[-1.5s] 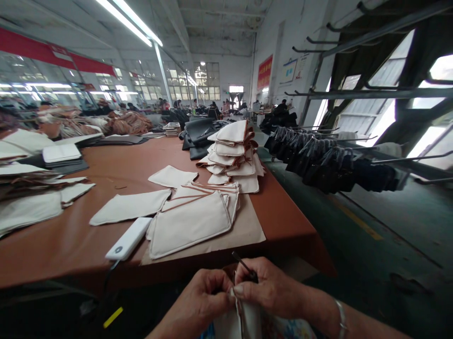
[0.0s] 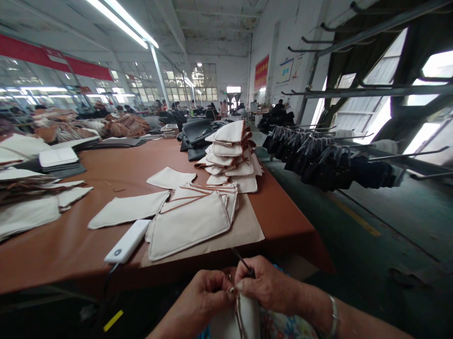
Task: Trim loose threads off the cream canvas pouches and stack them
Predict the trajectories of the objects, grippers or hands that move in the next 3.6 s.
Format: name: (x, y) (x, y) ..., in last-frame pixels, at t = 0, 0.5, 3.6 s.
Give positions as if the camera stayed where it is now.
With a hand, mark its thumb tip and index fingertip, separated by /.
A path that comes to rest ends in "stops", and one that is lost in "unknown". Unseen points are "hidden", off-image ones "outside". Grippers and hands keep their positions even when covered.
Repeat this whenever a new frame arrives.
cream canvas pouch with brown trim: (236, 318) (246, 319) (224, 130)
left hand: (241, 296)/(232, 304) (233, 294)/(235, 306) (204, 240)/(204, 217)
right hand: (240, 289)/(241, 290) (243, 296)/(242, 293) (239, 137)/(239, 143)

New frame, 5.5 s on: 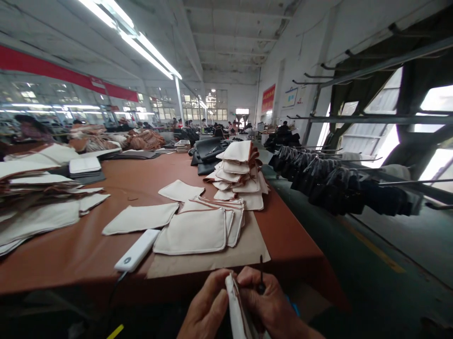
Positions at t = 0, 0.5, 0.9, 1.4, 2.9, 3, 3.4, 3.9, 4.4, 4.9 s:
cream canvas pouch with brown trim: (237, 309) (240, 313) (240, 332) (246, 336) (248, 338) (250, 335) (253, 334) (253, 334) (270, 329) (232, 327)
black thread snips: (261, 276) (262, 270) (258, 287) (259, 281) (277, 299) (270, 279) (270, 288) (276, 284) (272, 276) (268, 269)
left hand: (231, 291)/(236, 289) (238, 294)/(229, 298) (244, 311)/(239, 320) (253, 310)/(241, 321) (256, 307)/(237, 327) (253, 304)/(239, 327) (255, 306)/(239, 326) (250, 309)/(238, 322) (252, 330)/outside (199, 319)/(199, 320)
right hand: (239, 293)/(240, 297) (249, 294)/(250, 289) (249, 302)/(252, 310) (246, 312)/(251, 304) (261, 308)/(254, 305) (259, 289)/(260, 308) (253, 311)/(267, 324) (260, 310)/(270, 323) (263, 290)/(252, 261) (253, 295)/(260, 298)

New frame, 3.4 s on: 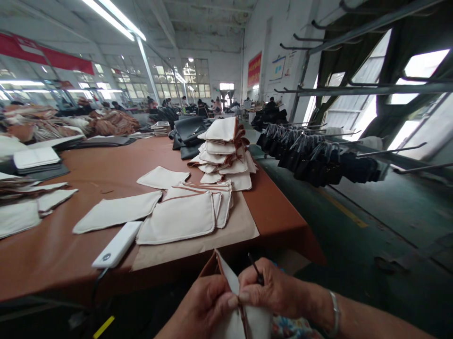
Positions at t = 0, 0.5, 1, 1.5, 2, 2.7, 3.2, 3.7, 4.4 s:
cream canvas pouch with brown trim: (241, 309) (240, 312) (256, 310) (214, 316) (222, 318) (233, 311) (234, 314) (228, 311) (237, 312)
black thread snips: (256, 269) (261, 265) (257, 257) (253, 250) (240, 272) (240, 266) (242, 266) (255, 286) (251, 269)
left hand: (239, 291)/(224, 311) (234, 297)/(222, 309) (236, 315)/(220, 331) (172, 323)/(179, 315) (235, 315)/(224, 318) (237, 293)/(225, 303) (239, 292)/(223, 306) (228, 273)/(227, 296) (237, 293)/(226, 311)
right hand: (237, 298)/(252, 305) (244, 295)/(255, 302) (247, 274)/(236, 245) (237, 281)/(246, 279) (234, 303)/(227, 282) (230, 298)/(236, 293) (239, 293)/(237, 293) (242, 294)/(239, 300) (241, 288)/(249, 299)

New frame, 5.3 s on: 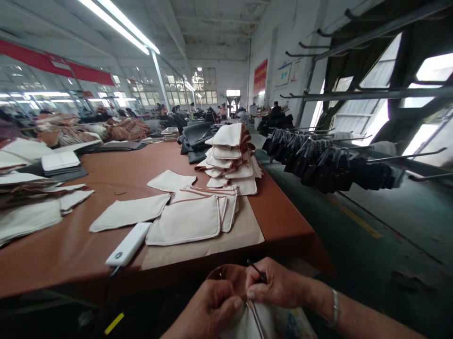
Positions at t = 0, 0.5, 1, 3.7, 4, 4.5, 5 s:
cream canvas pouch with brown trim: (248, 315) (233, 279) (221, 119) (229, 131) stops
cream canvas pouch with brown trim: (185, 221) (185, 221) (185, 221) (230, 292) (233, 307) (238, 322) (238, 328)
black thread snips: (258, 271) (245, 264) hidden (254, 256) (247, 272) (253, 275) (242, 277)
right hand: (249, 291)/(251, 297) (236, 289)/(235, 289) (233, 129)/(233, 134) (235, 281)/(240, 281) (233, 291)/(241, 291) (238, 304)/(245, 305) (236, 314)/(239, 300)

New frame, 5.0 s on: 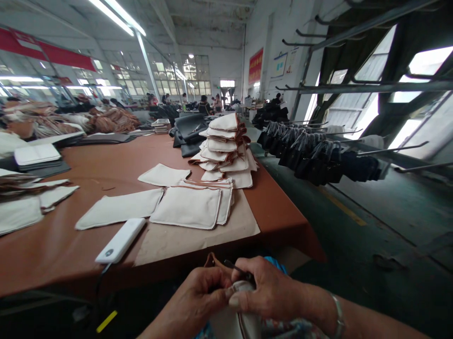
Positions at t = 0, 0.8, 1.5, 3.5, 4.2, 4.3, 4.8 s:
cream canvas pouch with brown trim: (235, 318) (232, 318) (244, 313) (232, 308) (228, 307) (230, 308) (234, 312)
black thread snips: (239, 270) (250, 267) (258, 265) (237, 256) (241, 263) (242, 261) (239, 259)
left hand: (240, 291)/(230, 305) (230, 278)/(225, 309) (244, 299)/(227, 316) unknown
right hand: (234, 308)/(237, 294) (249, 302)/(242, 307) (247, 281)/(251, 300) (223, 318)/(221, 284) (229, 297)/(233, 289) (230, 294)/(233, 290) (233, 303)/(236, 283)

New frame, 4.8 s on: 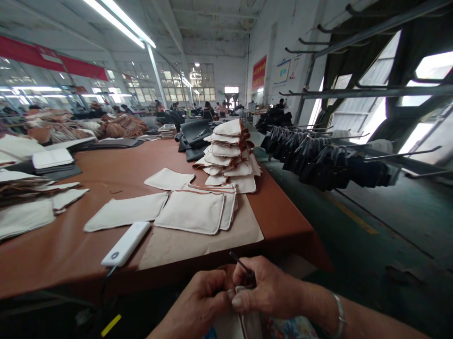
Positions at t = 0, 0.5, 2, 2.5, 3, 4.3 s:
cream canvas pouch with brown trim: (238, 321) (233, 322) (245, 316) (239, 278) (218, 118) (225, 124)
black thread snips: (243, 266) (257, 287) (256, 267) hidden hidden hidden
left hand: (240, 297)/(231, 310) (234, 278)/(237, 304) (245, 294)/(228, 315) unknown
right hand: (237, 312)/(239, 292) (243, 300)/(243, 303) (248, 300)/(255, 302) (238, 300)/(240, 289) (234, 115)/(235, 122) (216, 192)/(217, 196)

